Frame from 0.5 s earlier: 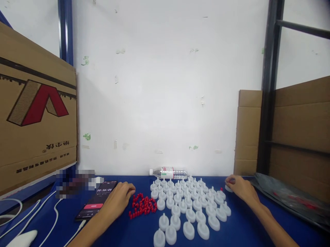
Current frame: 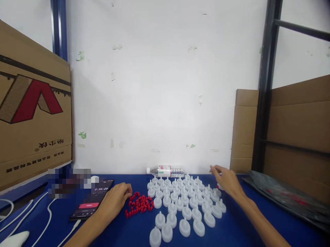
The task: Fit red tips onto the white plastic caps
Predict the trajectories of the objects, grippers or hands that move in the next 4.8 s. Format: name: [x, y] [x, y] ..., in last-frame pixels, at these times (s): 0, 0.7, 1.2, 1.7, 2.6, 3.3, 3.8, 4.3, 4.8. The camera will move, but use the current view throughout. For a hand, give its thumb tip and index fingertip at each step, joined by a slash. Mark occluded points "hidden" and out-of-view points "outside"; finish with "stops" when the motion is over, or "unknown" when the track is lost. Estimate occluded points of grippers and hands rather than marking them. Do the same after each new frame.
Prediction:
white plastic cap: hidden [177, 195] [169, 201] [170, 204] [160, 213] [227, 180] [226, 194] stops
small red tip: hidden [154, 195] [163, 198] hidden hidden [226, 174] hidden hidden hidden
left hand: [128, 193]/[130, 197] [150, 195]/[157, 193] [161, 200]/[166, 201] [164, 204]/[168, 206] [165, 222]/[170, 209] [131, 186]/[134, 187] [132, 191]/[134, 193] [130, 196]/[131, 201] [132, 191]/[132, 197]
right hand: [211, 167]/[210, 174] [180, 189]/[178, 191] [168, 204]/[163, 202] [167, 207]/[162, 204] [165, 219]/[156, 216] [228, 180]/[226, 179] [218, 171]/[220, 174] [209, 169]/[210, 177] [195, 196]/[195, 196]

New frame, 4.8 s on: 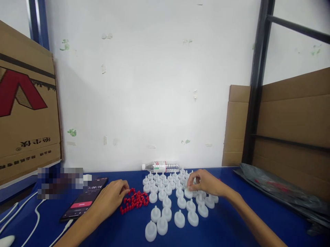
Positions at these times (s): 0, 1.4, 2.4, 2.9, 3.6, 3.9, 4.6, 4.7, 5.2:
white plastic cap: [190, 188] [161, 200] [154, 211] [200, 164] [213, 171] hidden hidden hidden [214, 179]
small red tip: hidden [154, 195] [155, 216] hidden hidden hidden hidden hidden [214, 174]
white plastic cap: hidden hidden hidden hidden hidden hidden hidden [187, 182] [179, 174]
left hand: [127, 188]/[127, 194] [155, 196]/[156, 200] [158, 224]/[163, 204] [128, 182]/[132, 183] [125, 193]/[128, 196] [125, 192]/[126, 196] [134, 186]/[138, 187] [135, 185]/[139, 186] [144, 191]/[149, 188]
right hand: [189, 189]/[190, 189] [161, 209]/[155, 198] [155, 220]/[152, 215] [194, 160]/[195, 160] [214, 169]/[212, 170] [211, 168]/[212, 176] [186, 178]/[188, 179] [185, 182]/[188, 183] [182, 174]/[180, 174]

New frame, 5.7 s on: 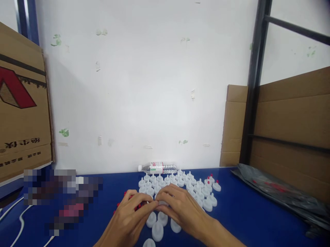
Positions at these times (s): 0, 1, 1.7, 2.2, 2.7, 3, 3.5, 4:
white plastic cap: [162, 204] [159, 206] [157, 216] [149, 225] [147, 226] [154, 217] [183, 176] [208, 166]
small red tip: hidden [153, 208] [157, 225] [156, 230] [150, 234] [155, 224] [181, 170] hidden
left hand: [148, 209]/[162, 202] [149, 207]/[156, 203] [157, 224]/[152, 184] [155, 229]/[158, 201] [155, 234]/[159, 206] [148, 223]/[152, 197] [119, 188]/[122, 188] [129, 192]/[129, 190]
right hand: [158, 207]/[155, 205] [156, 211]/[150, 199] [161, 212]/[156, 220] [157, 221]/[150, 224] [158, 224]/[154, 231] [161, 217]/[156, 221] [182, 171]/[181, 171] [204, 163]/[202, 163]

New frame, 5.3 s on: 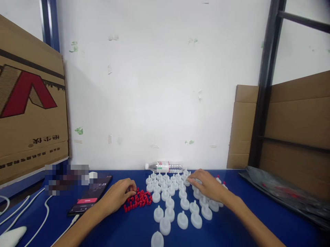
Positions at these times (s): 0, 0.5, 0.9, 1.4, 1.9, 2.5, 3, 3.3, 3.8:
white plastic cap: [189, 181] [187, 181] [185, 177] [185, 178] [185, 177] [169, 189] [169, 192] [167, 194] [166, 188]
small red tip: hidden hidden hidden [143, 185] [144, 182] [162, 185] [163, 190] [165, 187] [167, 183]
left hand: [135, 191]/[135, 193] [140, 182]/[139, 186] [144, 185]/[147, 187] [141, 184]/[145, 188] [150, 182]/[145, 184] [164, 184]/[164, 185] [166, 189]/[165, 191] [165, 190]/[165, 202] [158, 182]/[157, 193]
right hand: [189, 179]/[187, 182] [188, 179]/[186, 184] [186, 179]/[183, 174] [185, 180]/[182, 177] [185, 179]/[181, 177] [173, 198]/[165, 184] [176, 197]/[165, 191] [184, 206]/[171, 206] [186, 196]/[170, 193]

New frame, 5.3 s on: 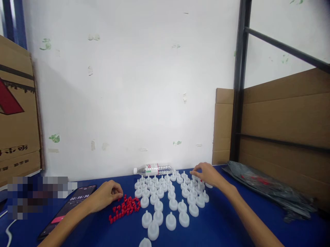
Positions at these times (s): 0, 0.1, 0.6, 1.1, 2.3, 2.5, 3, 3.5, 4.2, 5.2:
white plastic cap: [195, 177] [195, 179] [175, 175] [159, 193] [147, 206] [148, 206] [151, 203] [185, 168] [194, 177] hidden
small red tip: hidden hidden [133, 178] hidden hidden hidden hidden [183, 163] [193, 170] hidden
left hand: [125, 193]/[121, 199] [125, 193]/[121, 200] [133, 178]/[134, 182] [156, 201]/[165, 201] [161, 209]/[160, 195] [157, 209]/[158, 194] [156, 202]/[158, 192] [130, 177]/[129, 182] [129, 194]/[127, 197] [128, 188]/[128, 192]
right hand: [192, 172]/[194, 175] [193, 178]/[194, 179] [176, 175]/[173, 174] [160, 195]/[155, 194] [156, 209]/[151, 208] [155, 209]/[151, 210] [153, 208]/[149, 209] [182, 163]/[182, 165] [194, 173]/[191, 172] [184, 173]/[181, 177]

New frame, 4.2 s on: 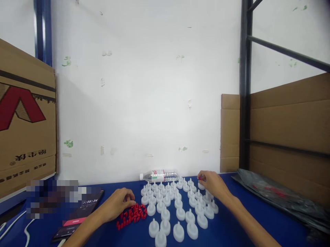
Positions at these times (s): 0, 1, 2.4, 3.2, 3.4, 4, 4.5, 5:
white plastic cap: [202, 185] hidden [199, 191] [199, 191] [199, 191] [199, 191] hidden hidden
small red tip: [201, 178] hidden [198, 186] [198, 186] [198, 186] [198, 186] hidden hidden
white plastic cap: hidden [191, 185] [166, 206] [158, 215] [158, 213] [158, 215] [173, 189] [179, 185]
small red tip: hidden hidden [164, 204] hidden hidden [162, 220] [173, 192] hidden
left hand: [136, 200]/[134, 203] [136, 194]/[136, 198] [162, 204]/[168, 208] [168, 223]/[173, 214] [172, 224]/[175, 212] [166, 228]/[170, 210] [133, 186]/[135, 191] [130, 202]/[133, 202]
right hand: [202, 181]/[199, 180] [191, 180]/[189, 185] [166, 209]/[167, 211] [168, 218]/[167, 231] [167, 216]/[166, 227] [168, 216]/[164, 225] [175, 193]/[170, 189] [182, 181]/[180, 181]

